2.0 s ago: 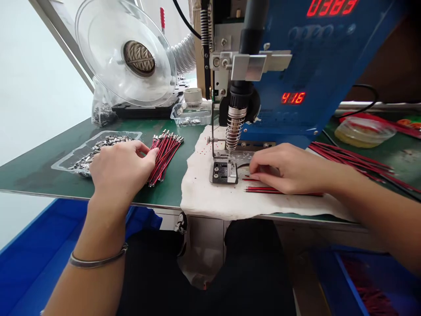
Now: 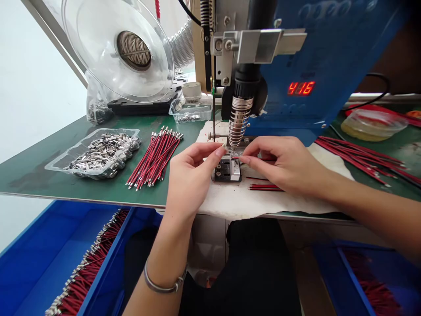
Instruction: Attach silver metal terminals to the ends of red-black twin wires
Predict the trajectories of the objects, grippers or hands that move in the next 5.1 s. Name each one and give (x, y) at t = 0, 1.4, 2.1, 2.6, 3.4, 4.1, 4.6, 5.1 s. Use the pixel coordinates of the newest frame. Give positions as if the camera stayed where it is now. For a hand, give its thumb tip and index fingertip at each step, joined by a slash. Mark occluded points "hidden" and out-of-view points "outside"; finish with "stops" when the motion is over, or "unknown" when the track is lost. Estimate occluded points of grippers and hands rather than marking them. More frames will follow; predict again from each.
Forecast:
left hand: (229, 147)/(224, 147) (230, 154)/(228, 156) stops

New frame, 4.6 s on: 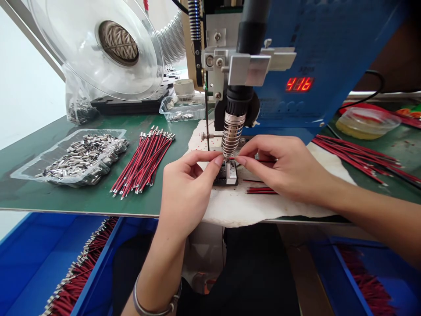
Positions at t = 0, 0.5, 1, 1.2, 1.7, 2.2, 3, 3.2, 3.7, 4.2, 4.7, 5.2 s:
red-black twin wire: (265, 161) (265, 160) (265, 161) (266, 159) (265, 159) (266, 160) (265, 160) (266, 160) (266, 160) (266, 160) (276, 187) (219, 211)
small silver metal terminal: (226, 158) (226, 158) (228, 160) (229, 159) (229, 160) (227, 159) (225, 160) (225, 160) (225, 161) (225, 160) (233, 183) (190, 155)
left hand: (225, 157)/(223, 160) (226, 157)/(223, 160) (227, 158)/(222, 161) (229, 157)/(225, 164) (227, 157)/(223, 165) (226, 158)/(221, 163) (220, 151)/(217, 168) (220, 151)/(216, 169) (220, 150)/(217, 169) (214, 149)/(216, 169) (253, 197)/(255, 215) (213, 185)/(220, 213)
right hand: (238, 159)/(241, 164) (238, 159)/(241, 165) (241, 162)/(241, 165) (240, 160)/(241, 164) (243, 159)/(238, 163) (243, 159)/(238, 164) (243, 159)/(238, 165) (243, 159)/(238, 165) (242, 161)/(238, 165) (242, 162)/(240, 165) (252, 183)/(246, 190) (251, 178)/(251, 183)

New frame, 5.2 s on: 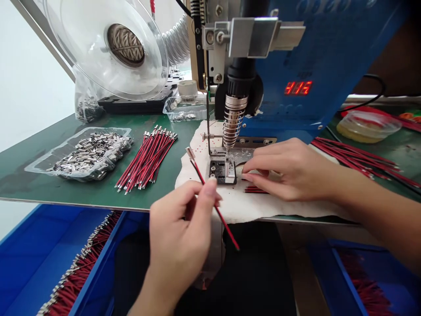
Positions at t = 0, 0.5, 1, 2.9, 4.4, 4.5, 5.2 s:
red-black twin wire: (216, 207) (138, 186) (143, 161) hidden hidden hidden hidden
red-black twin wire: hidden hidden (270, 165) (264, 161) (259, 160) stops
small silver metal terminal: (191, 154) (155, 136) hidden hidden hidden hidden hidden
small silver metal terminal: hidden hidden hidden (140, 140) (215, 154) (219, 155) (220, 154)
left hand: (211, 182)/(217, 209) (152, 152)/(145, 170) (160, 140)/(150, 149) (138, 142)/(131, 135) (214, 150)/(214, 147) (217, 150)/(210, 155) (220, 150)/(213, 155)
right hand: (248, 177)/(248, 182) (250, 178)/(253, 181) (248, 167)/(249, 170) (241, 159)/(237, 164) (238, 159)/(239, 164) stops

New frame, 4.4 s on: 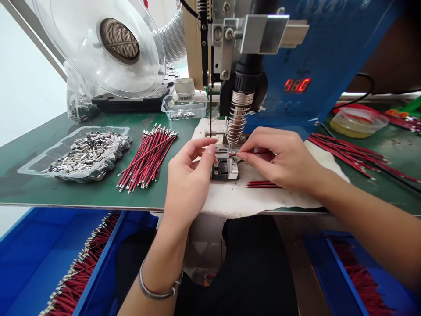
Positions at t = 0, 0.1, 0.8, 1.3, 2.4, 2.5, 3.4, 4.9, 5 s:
small silver metal terminal: (219, 150) (223, 151) (224, 150) (223, 152) (224, 151) (224, 150) (229, 153) stops
left hand: (218, 146)/(217, 143) (222, 146)/(213, 151) (225, 145)/(217, 151) (222, 146)/(221, 148) (222, 148)/(220, 153) (222, 148)/(220, 153) (227, 151)/(226, 152) stops

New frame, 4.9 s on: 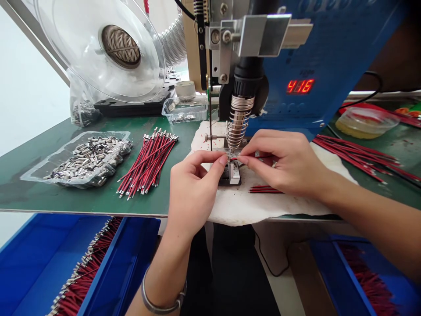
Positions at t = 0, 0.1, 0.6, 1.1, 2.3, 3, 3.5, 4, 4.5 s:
left hand: (230, 157)/(228, 160) (230, 158)/(227, 160) (228, 157)/(226, 160) (227, 157)/(225, 160) (227, 157)/(224, 159) (230, 158)/(227, 164) (229, 158)/(227, 163) (222, 149)/(221, 167) (224, 149)/(223, 169)

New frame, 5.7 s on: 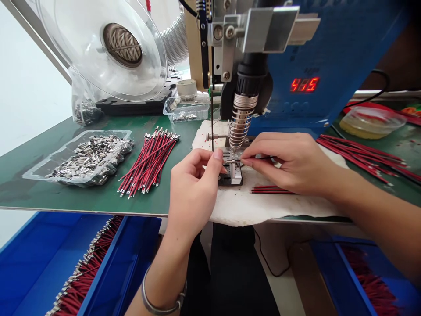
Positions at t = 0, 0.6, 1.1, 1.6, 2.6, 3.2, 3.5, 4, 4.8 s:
red-black twin wire: (270, 159) (271, 159) (273, 154) (273, 153) (273, 158) (281, 175) (281, 178) (280, 181) (139, 169)
small silver metal terminal: (230, 159) (229, 159) (229, 155) (229, 154) (231, 165) (239, 173) (238, 177) (237, 179) (148, 127)
left hand: (225, 149)/(224, 171) (222, 151)/(222, 172) (223, 152)/(222, 173) (222, 152)/(222, 171) (208, 166)/(228, 194) (274, 182)/(292, 195) (276, 182)/(293, 193) (273, 186)/(287, 199) (144, 151)/(140, 163)
right hand: (247, 161)/(244, 168) (248, 158)/(242, 165) (248, 154)/(244, 160) (249, 153)/(244, 159) (251, 161)/(252, 169) (259, 174)/(267, 185) (259, 176)/(266, 190) (258, 179)/(265, 190) (260, 188)/(268, 186)

